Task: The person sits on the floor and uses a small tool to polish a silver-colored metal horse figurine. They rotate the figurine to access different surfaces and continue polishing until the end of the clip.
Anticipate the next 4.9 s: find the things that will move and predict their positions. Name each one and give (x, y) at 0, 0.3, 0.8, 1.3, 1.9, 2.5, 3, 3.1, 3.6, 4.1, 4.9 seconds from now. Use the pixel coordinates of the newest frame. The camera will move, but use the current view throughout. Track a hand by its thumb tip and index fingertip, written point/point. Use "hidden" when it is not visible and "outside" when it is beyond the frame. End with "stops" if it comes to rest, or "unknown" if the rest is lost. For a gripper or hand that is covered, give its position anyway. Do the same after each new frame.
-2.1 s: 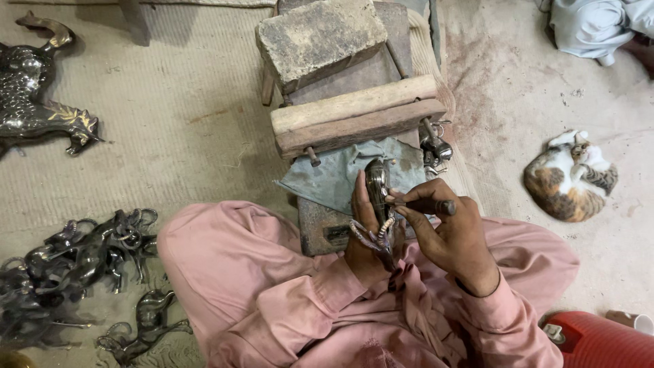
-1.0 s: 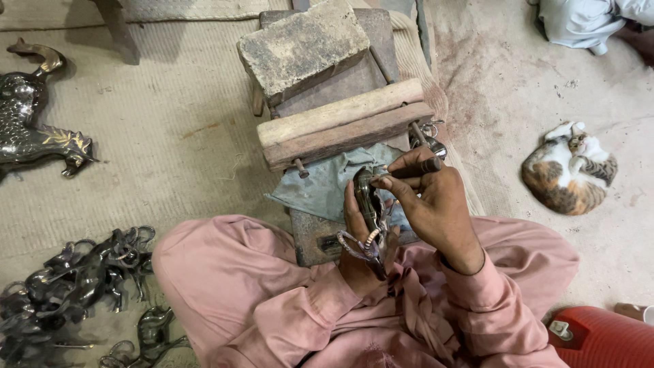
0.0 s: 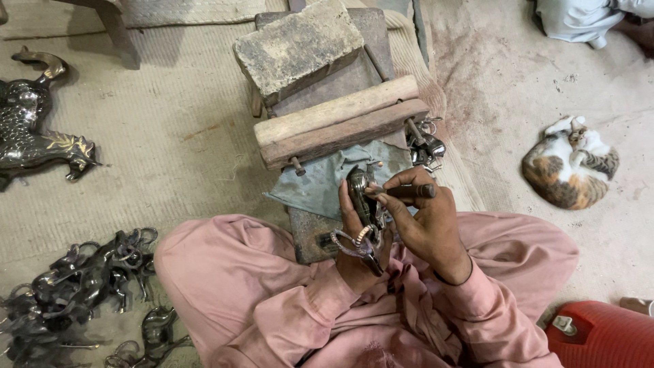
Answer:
shiny metal horned animal figurine: (363, 206) (362, 206) (363, 206) (361, 206) (374, 191) (376, 216) (373, 215) (372, 215) (373, 213) (379, 204) (379, 203)
small dark-handled metal tool: (404, 191) (403, 192) (403, 203) (404, 208) (456, 196) (441, 237) (412, 237) (414, 238) (410, 241) (406, 239) (404, 237)
left hand: (391, 224)/(347, 182) (390, 223)/(346, 181) (388, 223)/(344, 182) (388, 221)/(342, 181) (352, 205)/(370, 176) (360, 185)/(366, 181) (366, 187)/(374, 185) (366, 188)/(373, 185) (366, 187)/(375, 183) (356, 192)/(366, 195) (354, 193)/(370, 191)
right hand: (380, 195)/(389, 187) (379, 200)/(386, 190) (382, 211)/(388, 200) (385, 214)/(391, 205) (445, 195)/(450, 187) (420, 234)/(425, 226) (390, 228)/(403, 227) (390, 225)/(403, 227) (390, 240)/(405, 236) (388, 226)/(397, 224) (382, 225)/(395, 227)

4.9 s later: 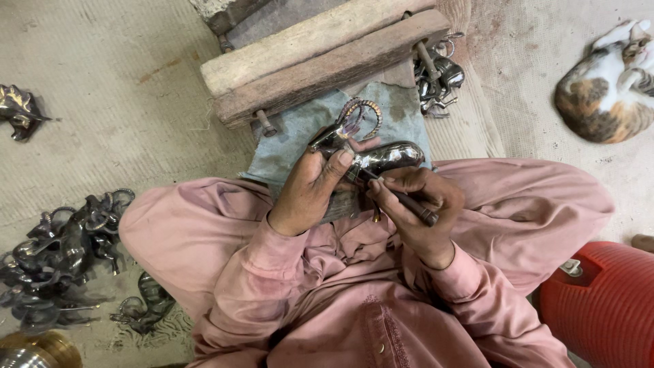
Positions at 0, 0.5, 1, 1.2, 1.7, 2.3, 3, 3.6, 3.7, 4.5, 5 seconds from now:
shiny metal horned animal figurine: (376, 159) (376, 159) (377, 160) (377, 160) (372, 162) (372, 161) (375, 162) (402, 145) (388, 137) (371, 146) (376, 148)
small dark-handled metal tool: (405, 198) (406, 201) (407, 200) (404, 202) (416, 192) (416, 186) (475, 164) (494, 123) (483, 132) (425, 167) (432, 169)
left hand: (344, 151)/(366, 143) (344, 150)/(364, 135) (347, 149)/(366, 134) (345, 150)/(365, 138) (346, 149)/(364, 134) (346, 147)/(361, 147) (344, 144)/(358, 142) (361, 163)/(377, 135) (352, 160)/(365, 138) (355, 164)/(350, 133) (360, 167)/(354, 142)
right hand: (379, 184)/(395, 187) (380, 188)/(398, 187) (383, 182)/(400, 190) (379, 189)/(399, 191) (392, 182)/(409, 182) (394, 186)/(409, 182) (452, 147)/(461, 153) (488, 109)/(498, 111) (469, 115)/(479, 115) (396, 154)/(409, 158) (408, 152)/(417, 158)

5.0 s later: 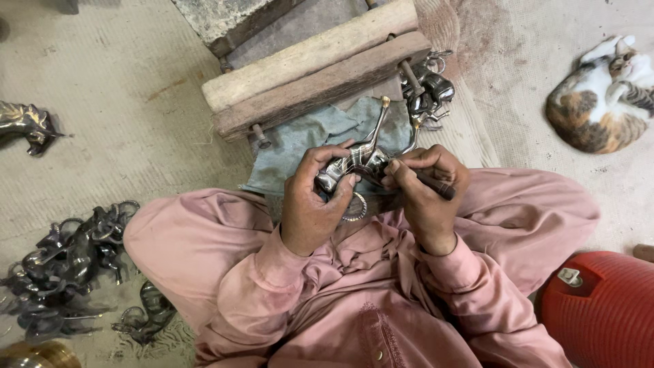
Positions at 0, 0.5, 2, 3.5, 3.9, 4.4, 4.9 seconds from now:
small dark-handled metal tool: (422, 178) (412, 178) (413, 159) (415, 180) (412, 179) (405, 177) (482, 170)
left hand: (352, 177)/(346, 153) (351, 176)/(341, 161) (350, 175)/(338, 165) (349, 176)/(337, 168) (349, 174)/(337, 168) (347, 175)/(337, 167) (331, 145)/(325, 137)
right hand: (399, 162)/(407, 168) (388, 171)/(402, 173) (381, 156)/(399, 157) (388, 162)/(404, 170) (385, 168)/(397, 172) (383, 172)/(399, 174) (461, 141)/(443, 127)

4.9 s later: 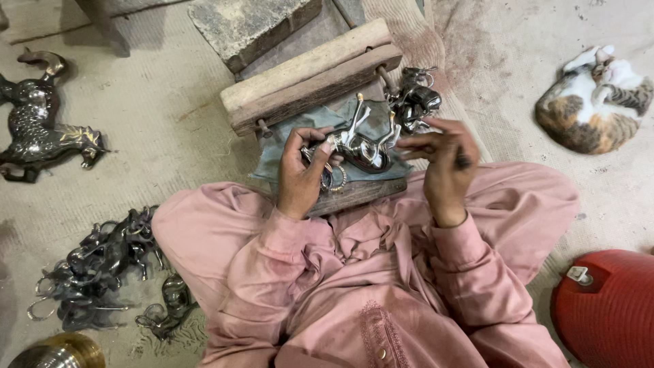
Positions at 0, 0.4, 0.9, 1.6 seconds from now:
shiny metal horned animal figurine: (357, 149) (351, 145) (351, 145) (478, 110)
small dark-handled metal tool: (459, 155) (394, 153) (385, 149) hidden
left hand: (328, 144)/(323, 138) (316, 132)/(319, 130) (309, 137)/(311, 135) (297, 154)/(301, 146)
right hand: (437, 131)/(421, 121) (361, 171)/(374, 125) (354, 166)/(367, 120) (504, 115)/(481, 106)

